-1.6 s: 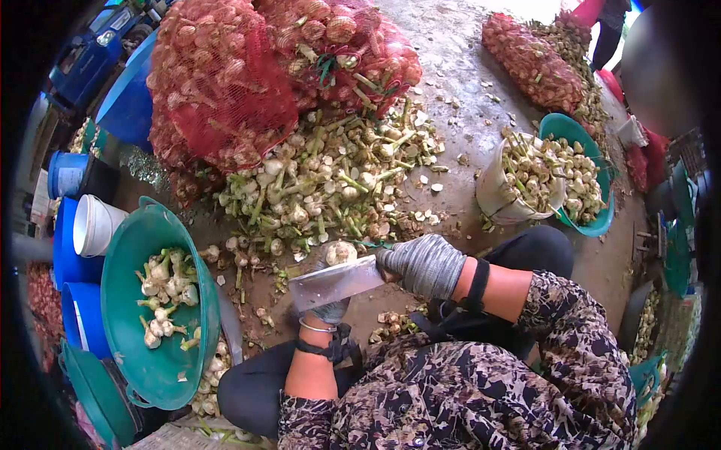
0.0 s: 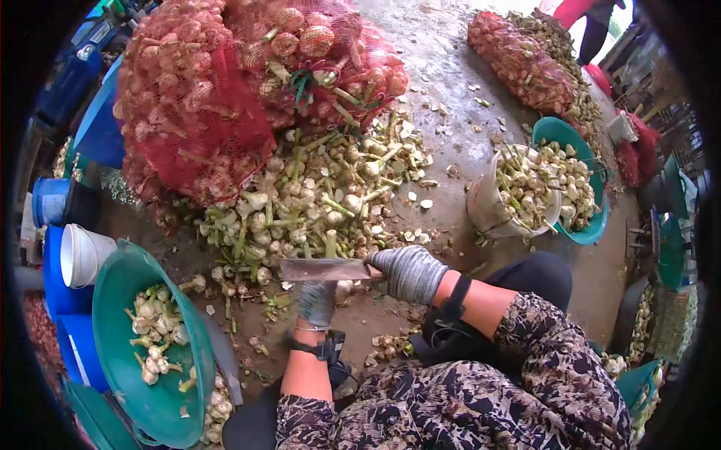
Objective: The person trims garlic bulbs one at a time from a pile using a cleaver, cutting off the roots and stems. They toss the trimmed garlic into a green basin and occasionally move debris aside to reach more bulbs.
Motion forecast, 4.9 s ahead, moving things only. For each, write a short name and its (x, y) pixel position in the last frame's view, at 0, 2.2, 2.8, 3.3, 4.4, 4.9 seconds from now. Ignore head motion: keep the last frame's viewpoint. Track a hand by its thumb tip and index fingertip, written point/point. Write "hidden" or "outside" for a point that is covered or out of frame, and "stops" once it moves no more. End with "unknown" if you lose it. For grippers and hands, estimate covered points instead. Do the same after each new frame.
cleaver: (327, 269) (346, 236) (355, 216) (356, 213) (329, 339) (331, 347)
garlic bulb: (341, 286) (157, 354) hidden hidden hidden hidden
garlic bulb: hidden hidden (262, 220) (328, 217) (331, 298) (338, 301)
left hand: (337, 271)/(340, 262) (202, 333)/(180, 317) (275, 212)/(269, 214) (325, 225)/(322, 217) (339, 318)/(320, 289) (330, 311)/(327, 290)
right hand: (388, 275)/(380, 265) (388, 262)/(394, 256) (382, 254)/(388, 244) (383, 253)/(387, 240) (390, 328)/(390, 318) (387, 328)/(386, 321)

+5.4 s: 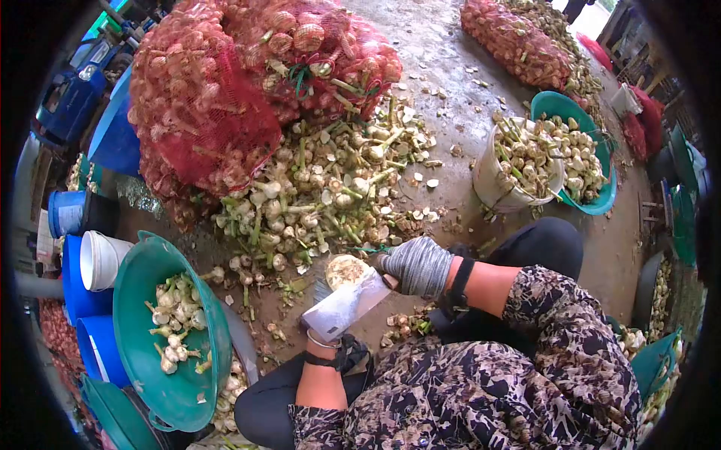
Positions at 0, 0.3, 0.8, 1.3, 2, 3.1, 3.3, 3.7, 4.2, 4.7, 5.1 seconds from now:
cleaver: (347, 305) (400, 196) (339, 245) (335, 266) (383, 189) (398, 167) (391, 147) (351, 202) (343, 299) (392, 198) (325, 273)
garlic bulb: (346, 272) (358, 301) (349, 278) (339, 289) (179, 310) hidden hidden hidden hidden hidden hidden
garlic bulb: hidden hidden hidden hidden hidden (352, 214) (378, 222) (352, 252) (352, 270) (346, 270) (350, 283)
left hand: (349, 283)/(350, 263) (386, 305)/(368, 273) (339, 278)/(337, 251) (344, 271)/(332, 259) (341, 219)/(336, 212) (365, 240)/(368, 235) (379, 247)/(378, 230) (375, 261)/(361, 236) (339, 283)/(341, 267) (376, 282)/(351, 254) (366, 272)/(361, 256)
right hand: (392, 272)/(390, 266) (413, 220)/(413, 216) (362, 284)/(358, 257) (387, 259)/(389, 252) (391, 211)/(398, 206) (393, 194)/(400, 191) (388, 188)/(393, 193) (382, 234)/(385, 221) (396, 279)/(392, 272) (403, 217)/(409, 215) (366, 288)/(359, 253)

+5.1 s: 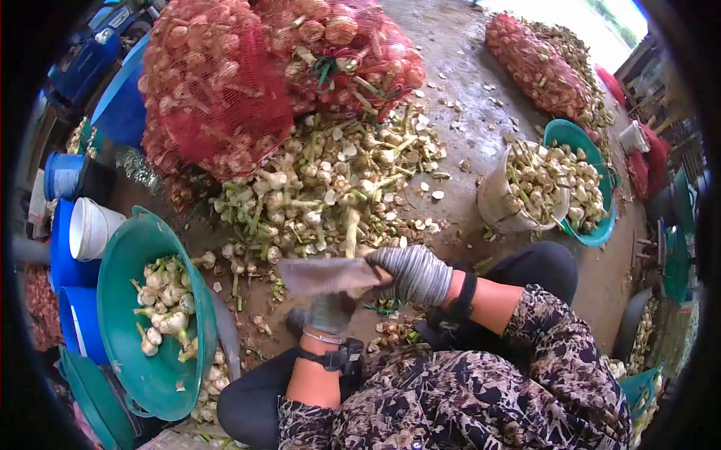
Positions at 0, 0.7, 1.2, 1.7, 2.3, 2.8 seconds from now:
cleaver: (329, 276) (377, 217) (381, 205) (363, 214) (385, 207) (359, 211)
garlic bulb: (351, 288) (147, 325) hidden hidden hidden hidden
garlic bulb: hidden hidden (311, 216) (359, 250) (360, 257) (338, 258)
left hand: (369, 279)/(365, 261) (180, 285)/(175, 259) (330, 219)/(303, 210) (355, 237)/(362, 237) (371, 260)/(364, 241) (348, 265)/(341, 238)
right hand: (371, 296)/(366, 259) (389, 242)/(396, 233) (391, 231)/(402, 227) (394, 241)/(397, 230) (397, 237)/(405, 228) (369, 250)/(381, 255)

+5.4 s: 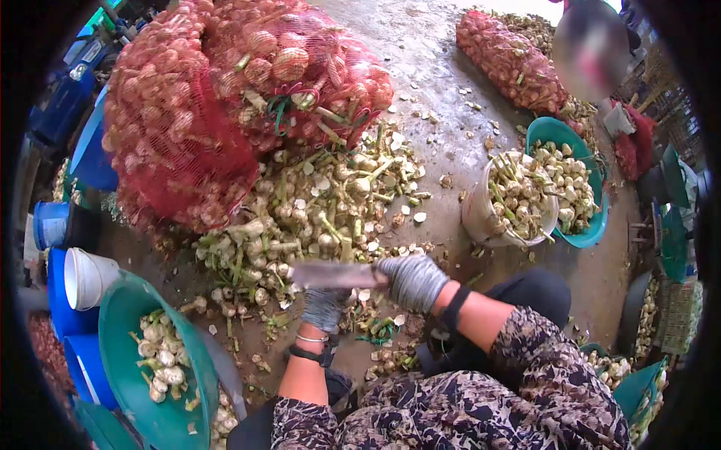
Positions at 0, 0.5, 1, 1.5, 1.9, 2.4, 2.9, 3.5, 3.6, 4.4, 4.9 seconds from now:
cleaver: (333, 274) (345, 267) (309, 303) (311, 357) (363, 229) (373, 192) (353, 224) (369, 250) (356, 265) (345, 268) (313, 352)
garlic bulb: (336, 292) (330, 333) (303, 328) (317, 316) (238, 356) hidden hidden hidden hidden hidden hidden
garlic bulb: hidden hidden hidden hidden hidden hidden (337, 264) (341, 308) (343, 310) (325, 319) (324, 304)
left hand: (352, 284)/(346, 275) (342, 326)/(316, 298) (311, 341)/(314, 314) (328, 332)/(318, 316) (244, 355)/(230, 329) (313, 247)/(307, 239) (338, 260)/(336, 258) (353, 308)/(350, 293) (358, 314)/(354, 299) (348, 334)/(329, 297) (334, 320)/(321, 298)
right hand: (386, 282)/(385, 273) (341, 305)/(352, 294) (353, 327)/(353, 312) (369, 339)/(361, 333) (393, 255)/(398, 250) (382, 247)/(391, 240) (379, 264)/(388, 250) (396, 269)/(401, 260) (359, 295)/(368, 273) (353, 303)/(361, 319) (375, 334)/(371, 328)

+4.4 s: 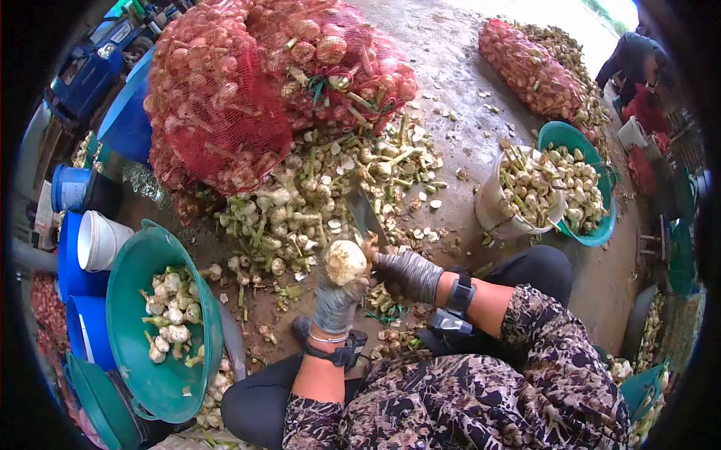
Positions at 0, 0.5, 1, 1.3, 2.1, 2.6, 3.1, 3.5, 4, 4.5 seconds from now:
cleaver: (367, 219) (328, 298) (363, 222) (371, 171) (416, 153) (359, 205) (335, 259) (350, 276) (334, 222) (322, 273)
garlic bulb: (345, 261) (340, 267) (332, 286) (151, 309) hidden hidden hidden hidden hidden hidden
garlic bulb: hidden hidden hidden hidden (349, 198) (346, 204) (330, 246) (338, 261) (352, 274) (338, 283)
left hand: (365, 273)/(350, 244) (348, 283)/(338, 261) (357, 295)/(328, 262) (164, 309)/(168, 270) (354, 200)/(344, 187) (351, 217)/(347, 203) (342, 265)/(343, 254) (353, 281)/(349, 264) (362, 274)/(344, 246) (324, 264)/(333, 256)
right hand: (371, 252)/(377, 271) (389, 284)/(386, 277) (406, 239)/(405, 233) (396, 215)/(406, 209) (405, 195)/(413, 197) (398, 227)/(399, 215) (387, 260)/(387, 254) (391, 262)/(385, 252) (347, 272)/(354, 266) (364, 291)/(364, 262)

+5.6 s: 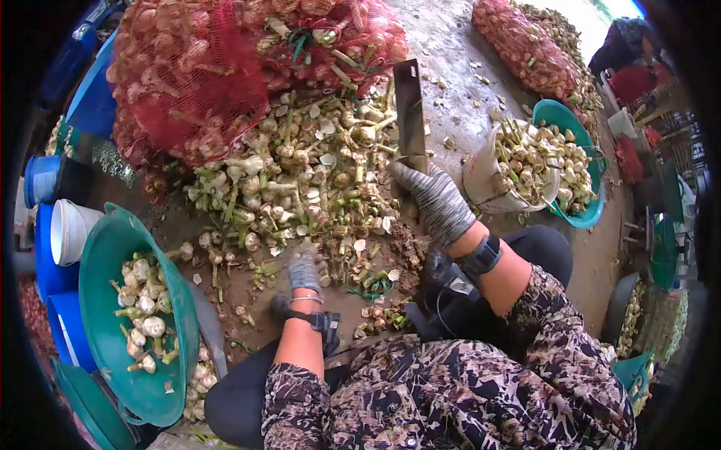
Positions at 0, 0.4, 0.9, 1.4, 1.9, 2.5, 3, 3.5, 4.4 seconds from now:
cleaver: (410, 110) (392, 136) (350, 167) (314, 233) (367, 179) (334, 177) (319, 191) (339, 180) (312, 258)
garlic bulb: hidden hidden (324, 207) (319, 218) (202, 258) hidden hidden hidden hidden
garlic bulb: hidden hidden hidden hidden hidden (252, 164) (282, 208) (322, 249) (315, 234)
left hand: (310, 242)/(309, 238) (313, 223)/(305, 217) (331, 208)/(319, 200) (330, 226)/(329, 217) (190, 265)/(199, 242) (248, 161)/(239, 167) (260, 192)/(270, 185) (334, 238)/(329, 227) (319, 250)/(314, 232)
right hand: (391, 162)/(396, 182) (384, 187)/(389, 191) (372, 196)/(378, 193) (373, 233)/(370, 226) (400, 202)/(405, 196) (371, 210)/(375, 199) (361, 215)/(364, 201) (362, 220)/(377, 204) (376, 253)/(372, 241)

